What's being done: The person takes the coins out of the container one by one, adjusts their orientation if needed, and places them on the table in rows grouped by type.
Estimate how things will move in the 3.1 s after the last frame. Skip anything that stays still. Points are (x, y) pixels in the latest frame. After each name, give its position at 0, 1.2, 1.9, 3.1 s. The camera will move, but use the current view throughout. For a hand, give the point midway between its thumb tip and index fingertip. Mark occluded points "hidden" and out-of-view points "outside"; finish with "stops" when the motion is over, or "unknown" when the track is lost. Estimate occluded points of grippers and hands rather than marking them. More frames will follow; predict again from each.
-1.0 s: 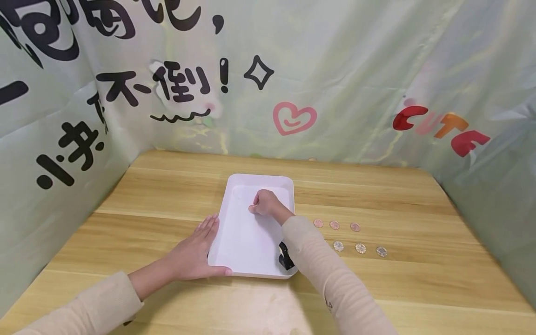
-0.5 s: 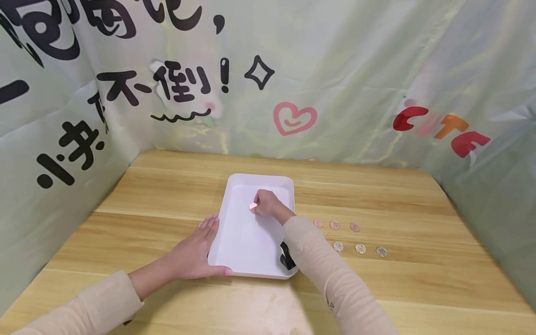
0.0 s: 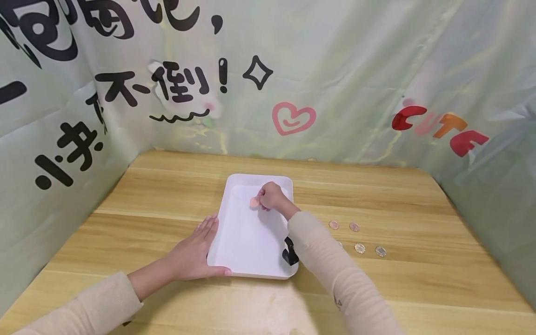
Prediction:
copper-colored coin: (255, 202) (288, 194) (318, 202) (374, 229)
right hand: (262, 201) (297, 196) (328, 204) (383, 232)

